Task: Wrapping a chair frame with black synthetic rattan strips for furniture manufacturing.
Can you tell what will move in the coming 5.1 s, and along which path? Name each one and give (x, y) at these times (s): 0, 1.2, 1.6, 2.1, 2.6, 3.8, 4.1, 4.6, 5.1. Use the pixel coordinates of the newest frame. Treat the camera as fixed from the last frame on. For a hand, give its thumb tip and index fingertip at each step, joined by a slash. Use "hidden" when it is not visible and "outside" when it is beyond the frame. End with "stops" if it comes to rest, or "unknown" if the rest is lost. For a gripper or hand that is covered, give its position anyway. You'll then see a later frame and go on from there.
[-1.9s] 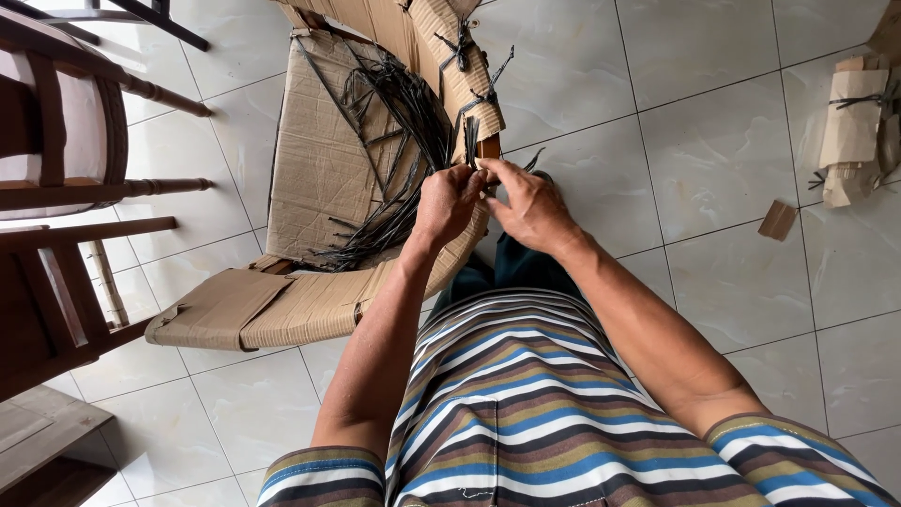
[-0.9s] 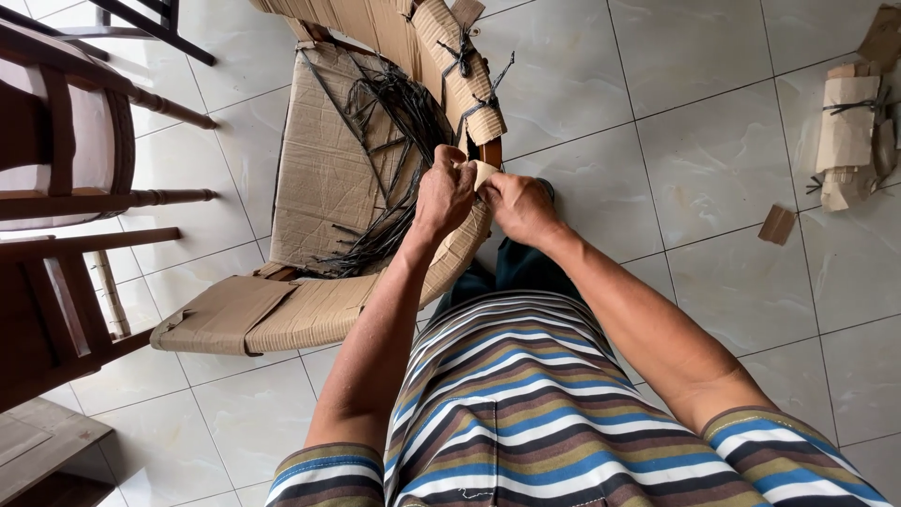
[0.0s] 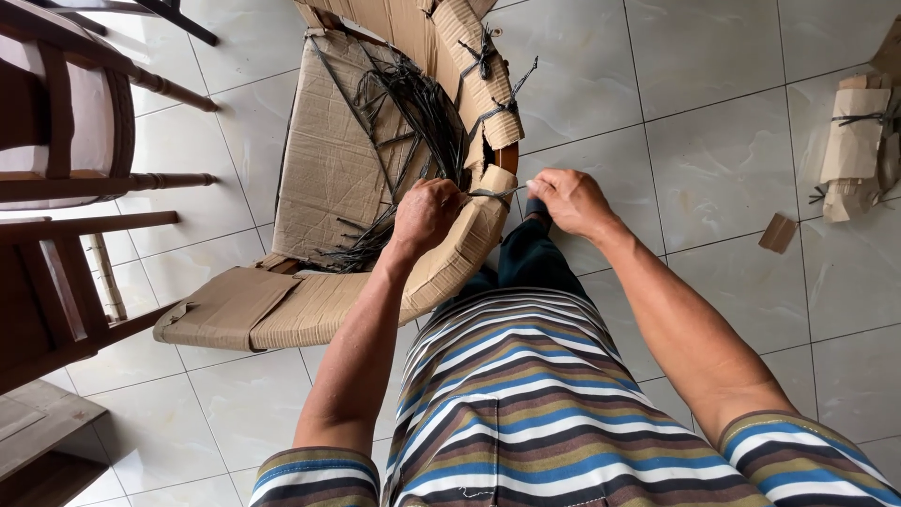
black synthetic rattan strip: (493, 194) (521, 190) (522, 174) (502, 168) (488, 167) (491, 178) stops
left hand: (462, 198)/(458, 201) (504, 161)/(509, 170) (516, 192)/(520, 179) (512, 182)/(507, 179) (497, 172)/(495, 177) (493, 185)/(486, 171) (493, 184)/(485, 174) (492, 183)/(491, 179) (500, 190)/(493, 182)
right hand: (532, 183)/(529, 195) (586, 184)/(577, 197) (555, 156)/(561, 168) (528, 168)/(511, 141) (501, 187)/(504, 172) (499, 177)/(495, 171) (499, 178)/(497, 174) (498, 173)/(493, 181) (497, 175)/(497, 183)

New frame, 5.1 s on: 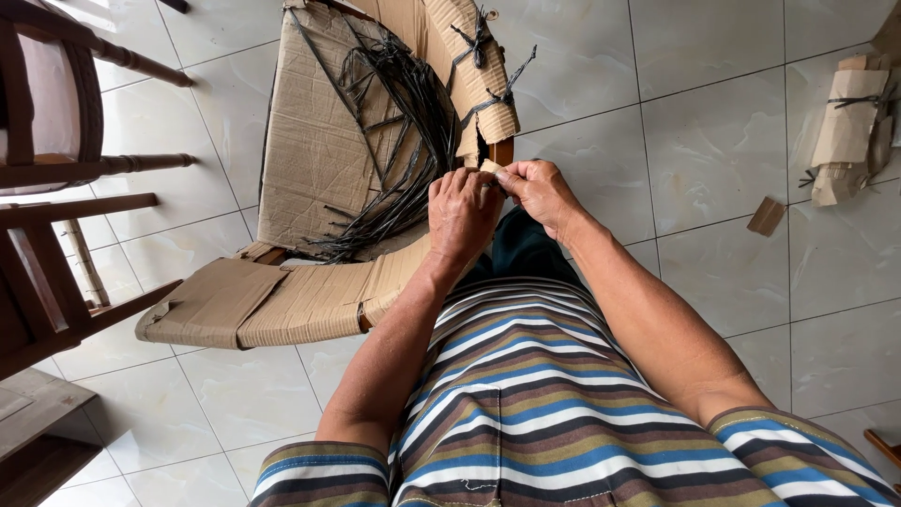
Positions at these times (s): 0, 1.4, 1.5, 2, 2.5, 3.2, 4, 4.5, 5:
black synthetic rattan strip: (491, 176) (496, 188) (494, 189) (497, 190) (492, 193) (467, 195) stops
left hand: (497, 189)/(491, 182) (473, 205)/(468, 201) (474, 198)/(469, 196) (474, 183)/(474, 185) (472, 196)/(466, 195) (406, 296)/(401, 287) (328, 278)/(295, 283) (325, 291)/(317, 290) (322, 296)/(313, 293)
right hand: (494, 173)/(494, 181) (523, 171)/(521, 168) (521, 173)/(520, 170) (522, 175)/(519, 172) (528, 176)/(525, 173) (573, 175)/(571, 172) (496, 87)/(493, 84) (398, 139)/(397, 133) (444, 179)/(444, 174)

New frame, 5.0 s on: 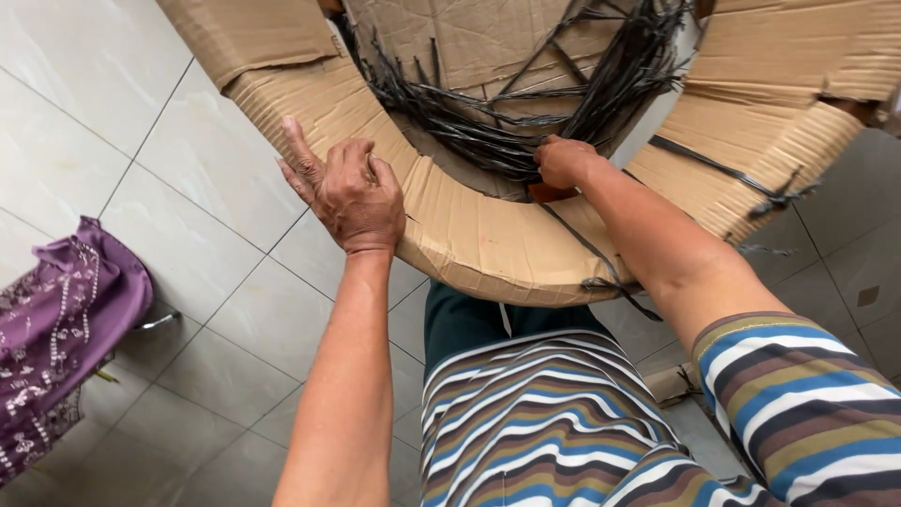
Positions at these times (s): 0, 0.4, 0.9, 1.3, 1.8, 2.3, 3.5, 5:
black synthetic rattan strip: hidden (541, 156) (558, 119) (660, 143) (626, 229) (560, 295) (549, 307) (271, 271)
left hand: (375, 161)/(374, 150) (372, 159)/(374, 150) (381, 159)/(378, 148) (402, 153)/(392, 129) (562, 228)/(558, 246) (555, 209)/(580, 198) (562, 260)/(558, 225) (212, 250)/(241, 271)
right hand: (535, 167)/(536, 159) (546, 161)/(547, 159) (581, 131)/(576, 127) (676, 165)/(658, 167) (717, 180)/(697, 183) (622, 274)/(598, 272) (574, 327)/(570, 324) (309, 278)/(315, 279)

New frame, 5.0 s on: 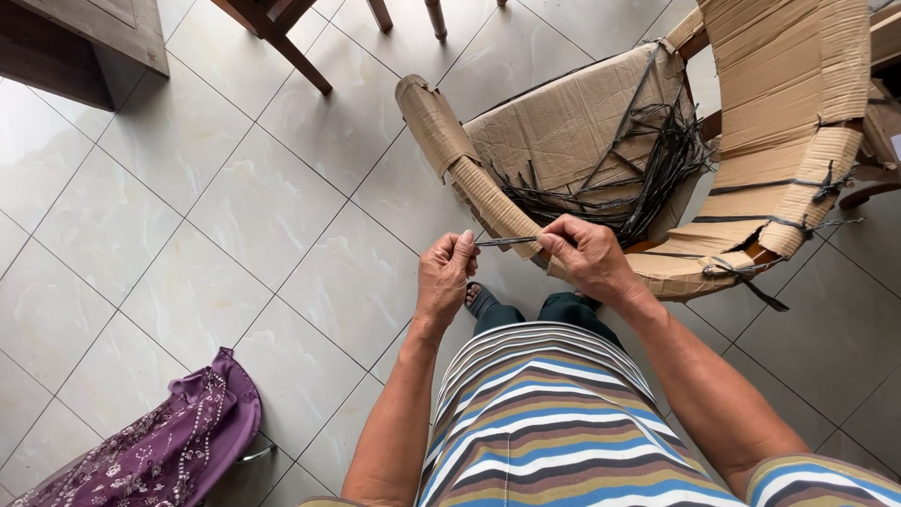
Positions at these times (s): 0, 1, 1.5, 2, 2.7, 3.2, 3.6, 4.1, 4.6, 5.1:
black synthetic rattan strip: (507, 241) (497, 175) (529, 131) (485, 147) (436, 165) (430, 156) (478, 144) (418, 144) (426, 99) (439, 94)
left hand: (470, 232)/(479, 252) (450, 177)/(460, 208) (406, 206)/(416, 215) (438, 199)/(447, 204) (456, 173)/(455, 176) (425, 158)/(425, 156) (434, 155)/(430, 151) (359, 130)/(373, 136) (338, 91)/(353, 98) (392, 78)/(401, 96)
right hand: (538, 234)/(537, 241) (549, 159)/(547, 161) (545, 131)/(546, 133) (478, 158)/(480, 164) (465, 148)/(471, 158) (482, 140)/(481, 149) (488, 141)/(485, 148) (513, 132)/(518, 146) (522, 85)/(523, 105) (457, 85)/(453, 85)

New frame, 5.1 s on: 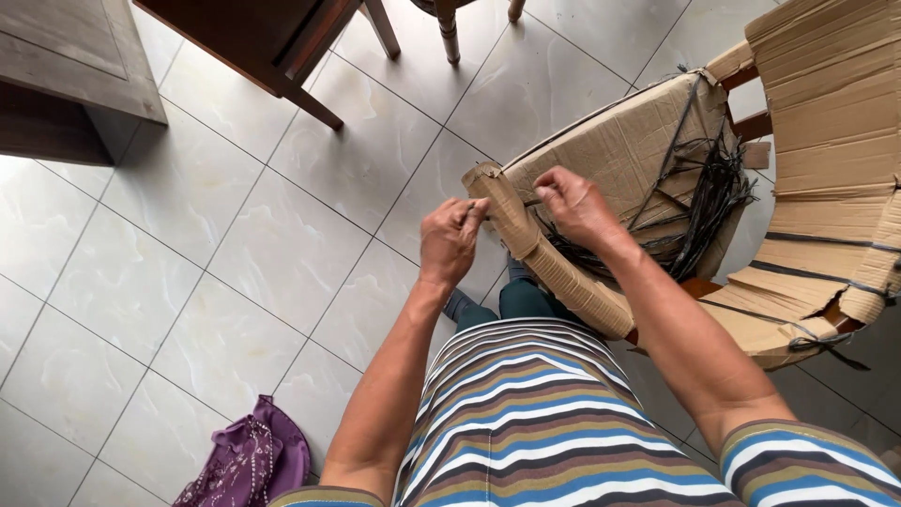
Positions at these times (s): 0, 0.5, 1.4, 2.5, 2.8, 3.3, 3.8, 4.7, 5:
black synthetic rattan strip: (527, 204) (520, 194) (511, 185) (494, 195) (493, 192) (492, 200) (501, 222) (512, 207) (518, 207)
left hand: (485, 202)/(490, 212) (531, 178)/(530, 189) (510, 195)/(510, 196) (493, 186)/(497, 207) (493, 186)/(492, 207) (491, 186)/(498, 205) (484, 200)/(479, 185) (488, 227)/(479, 235) (489, 224)/(488, 241)
right hand: (541, 189)/(534, 186) (511, 209)/(509, 219) (521, 200)/(512, 184) (511, 209)/(508, 200) (508, 206)/(505, 202) (499, 220)/(504, 214) (513, 222)/(515, 226) (530, 188)/(539, 192) (542, 185)/(549, 191)

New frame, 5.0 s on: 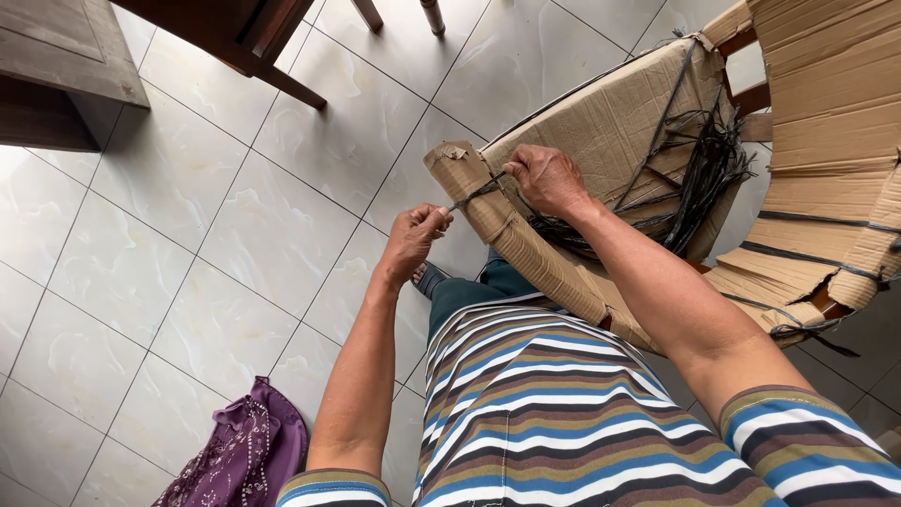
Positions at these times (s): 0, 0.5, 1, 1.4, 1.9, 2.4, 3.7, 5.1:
black synthetic rattan strip: (480, 190) (482, 190) (486, 186) (486, 187) (484, 179) (470, 182) (459, 175) (467, 196)
left hand: (448, 209)/(448, 227) (431, 185)/(440, 204) (460, 206)/(453, 211) (465, 205)/(463, 212) (484, 192)/(476, 176) (479, 185)/(477, 189) (467, 200)/(454, 177) (460, 202)/(458, 205)
right hand: (506, 165)/(515, 172) (519, 163)/(522, 175) (522, 154)/(522, 165) (526, 159)/(526, 170) (495, 157)/(500, 170) (468, 148)/(457, 160) (472, 181)/(466, 178) (470, 188)/(470, 189)

